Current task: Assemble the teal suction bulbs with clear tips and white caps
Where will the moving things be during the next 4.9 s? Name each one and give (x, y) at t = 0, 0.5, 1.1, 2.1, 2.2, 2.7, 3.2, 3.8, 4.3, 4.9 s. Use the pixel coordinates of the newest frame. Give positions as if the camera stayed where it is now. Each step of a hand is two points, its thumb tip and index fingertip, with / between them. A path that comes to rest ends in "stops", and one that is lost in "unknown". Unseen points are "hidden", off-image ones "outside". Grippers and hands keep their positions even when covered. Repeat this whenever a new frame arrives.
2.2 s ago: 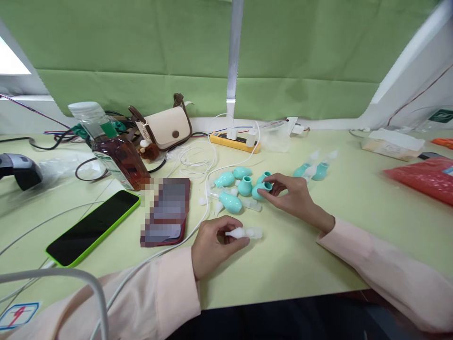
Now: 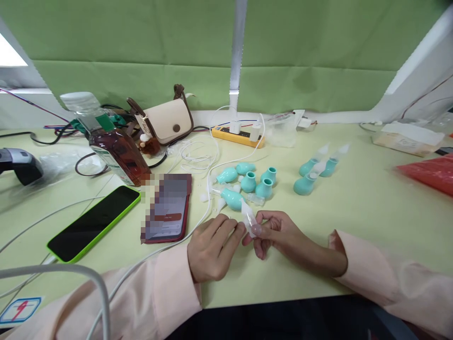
teal suction bulb: (304, 186) (304, 186) (304, 186) (304, 186) (304, 186) (304, 186) (304, 186) (301, 179) (296, 168) (290, 186)
white pointed nozzle tip: (246, 210) (244, 217) (249, 211) (244, 244) (246, 245) (231, 215) hidden hidden hidden hidden
clear plastic connector tube: (253, 228) (253, 233) (262, 226) (261, 240) (261, 237) (253, 209) (265, 214) hidden hidden hidden
white pointed nozzle tip: (321, 166) (321, 166) (321, 166) (321, 166) (321, 166) (321, 166) (321, 165) (322, 164) (329, 162) (356, 174)
clear plastic connector tube: (314, 175) (314, 175) (314, 175) (314, 175) (314, 175) (314, 175) (314, 175) (314, 170) (316, 165) (337, 180)
left hand: (238, 235)/(246, 230) (241, 239)/(247, 240) (237, 229)/(238, 234) (259, 257)/(244, 251) (259, 260)/(244, 255) (232, 222)/(234, 210) (252, 253)/(264, 236) (263, 218)/(273, 214) (276, 224)/(278, 214) (267, 208)/(271, 209)
right hand: (253, 231)/(260, 232) (255, 239)/(262, 238) (262, 229)/(266, 228) (257, 247)/(252, 240) (257, 235)/(253, 239) (254, 216)/(253, 204) (313, 159)/(325, 152) (306, 171)/(311, 161) (310, 165)/(314, 158) (322, 172)/(335, 166)

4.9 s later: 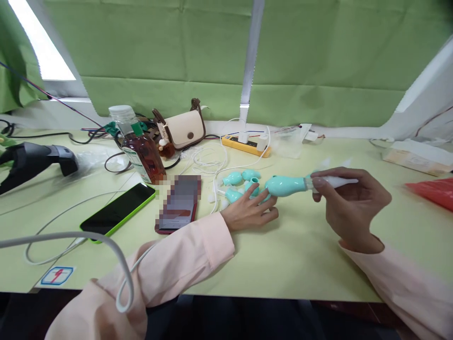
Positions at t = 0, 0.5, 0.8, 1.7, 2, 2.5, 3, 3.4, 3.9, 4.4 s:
teal suction bulb: (283, 186) (257, 237) (244, 240) (243, 241) (244, 242) (244, 241) (237, 236) (237, 231) (247, 246) (236, 232)
white pointed nozzle tip: (342, 181) (280, 214) (255, 205) (252, 203) (251, 203) (250, 202) (242, 199) (258, 211) (278, 219) (278, 203)
clear plastic connector tube: (319, 182) (268, 225) (249, 215) (247, 213) (247, 213) (245, 212) (238, 208) (247, 216) (261, 234) (245, 220)
left hand: (268, 211)/(273, 213) (276, 235)/(274, 231) (260, 222)/(260, 224) (253, 222)/(254, 218) (253, 223)/(255, 218) (250, 220)/(253, 217) (242, 215)/(247, 215) (253, 220)/(256, 230) (268, 244)/(275, 244) (253, 228)/(249, 238)
right hand: (316, 180)/(328, 175) (268, 223)/(273, 212) (260, 226)/(260, 212) (260, 223)/(255, 220) (261, 222)/(257, 222) (263, 219)/(259, 219) (265, 214)/(262, 214) (268, 209)/(266, 213) (267, 205)/(283, 224) (279, 193)/(297, 204)

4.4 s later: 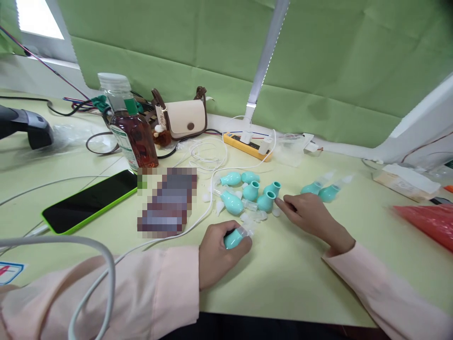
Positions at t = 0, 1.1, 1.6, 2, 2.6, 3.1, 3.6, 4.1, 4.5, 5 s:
teal suction bulb: (233, 240) (254, 280) (238, 220) (244, 224) stops
teal suction bulb: (328, 194) (328, 194) (328, 194) (324, 193) (246, 250) (242, 259) (239, 247) stops
clear plastic connector tube: (248, 230) (306, 225) hidden hidden hidden hidden hidden hidden hidden hidden
white pointed nozzle tip: (347, 178) (347, 178) (347, 178) (327, 199) (289, 239) (282, 262) (277, 243) (309, 197) (301, 211) (303, 215)
clear plastic connector tube: (340, 184) (340, 184) (340, 184) (316, 204) (272, 241) (264, 258) (258, 242) (258, 238) (260, 242) (257, 243)
left hand: (251, 237)/(245, 248) (273, 290)/(263, 284) (246, 227)/(250, 215) (246, 235)/(256, 232) (239, 235)/(244, 220) (263, 275)/(268, 256) (257, 253)/(257, 241) (255, 248)/(255, 235) stops
right hand: (279, 201)/(296, 214) (296, 210)/(306, 232) (288, 190)/(304, 201) (320, 180)/(318, 175) (283, 248)/(299, 233) (274, 277)/(288, 275) (267, 247)/(277, 258) (300, 199)/(319, 209) (298, 207)/(302, 210) (259, 249)/(254, 241)

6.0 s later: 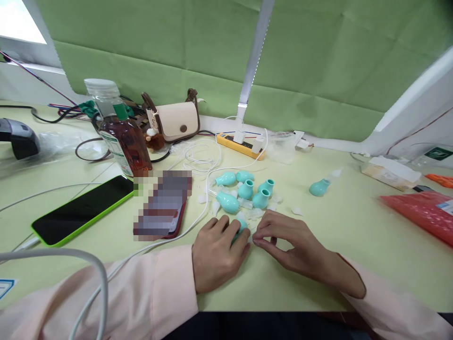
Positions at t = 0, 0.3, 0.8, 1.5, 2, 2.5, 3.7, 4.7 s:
teal suction bulb: (236, 237) (236, 237) hidden hidden hidden hidden hidden (250, 275)
left hand: (248, 240)/(249, 234) (245, 237)/(247, 232) (245, 234)/(245, 231) (244, 235)/(245, 230) (244, 239)/(244, 239) (241, 236)/(243, 233) (242, 239)/(245, 235) (271, 295)/(269, 278)
right hand: (260, 241)/(254, 243) (264, 242)/(257, 246) (261, 241)/(252, 237) (262, 238)/(251, 236) (263, 242)/(254, 244) (265, 243)/(254, 240) (258, 244)/(255, 245) (276, 215)/(273, 222)

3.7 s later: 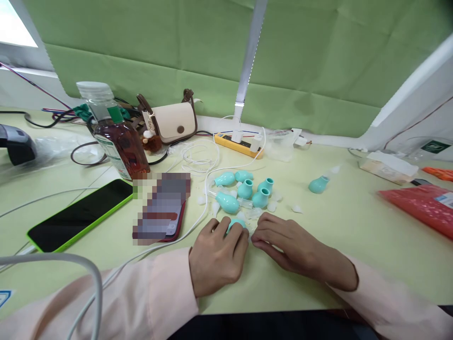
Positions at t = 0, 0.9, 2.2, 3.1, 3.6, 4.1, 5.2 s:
teal suction bulb: hidden (252, 276) (253, 260) (239, 229) (241, 228) (240, 225) (246, 216)
teal suction bulb: (319, 185) (319, 185) (319, 185) (319, 185) (319, 185) (339, 168) (285, 266)
white pointed nozzle tip: (335, 170) (335, 170) (335, 170) (335, 170) (361, 164) (395, 157) (249, 277)
clear plastic connector tube: (329, 175) (329, 175) (329, 175) (329, 175) (347, 169) (368, 162) (265, 275)
left hand: (243, 240)/(246, 236) (274, 296)/(271, 278) (268, 271)/(256, 264) (250, 237)/(248, 223) (248, 234)/(249, 221) (246, 230)/(247, 216) (273, 292)/(248, 296)
right hand: (259, 245)/(256, 245) (276, 214)/(274, 222) (260, 252)/(278, 267) (287, 186)/(307, 193) (324, 171)/(349, 154) (340, 161)/(320, 167) (286, 297)/(291, 287)

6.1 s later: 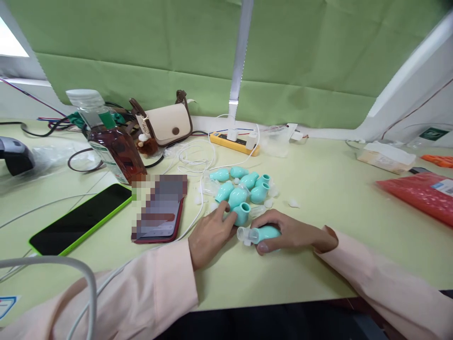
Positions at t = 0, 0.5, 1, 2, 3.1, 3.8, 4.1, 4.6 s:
teal suction bulb: (268, 236) (264, 247) (271, 266) (294, 183) stops
clear plastic connector tube: (247, 235) (241, 247) (249, 272) (244, 243) (249, 233) (254, 234) stops
left hand: (233, 226)/(233, 224) (261, 265)/(239, 241) (267, 286)/(249, 278) (256, 250)/(249, 251) (234, 232)/(248, 219) (248, 243)/(252, 240) (243, 238)/(251, 235) (243, 240)/(249, 240)
right hand: (259, 253)/(252, 245) (253, 260)/(252, 251) (269, 297)/(266, 287) (292, 187)/(293, 171) (248, 244)/(243, 230) (254, 245)/(248, 229) (255, 243)/(253, 230) (256, 242)/(254, 231)

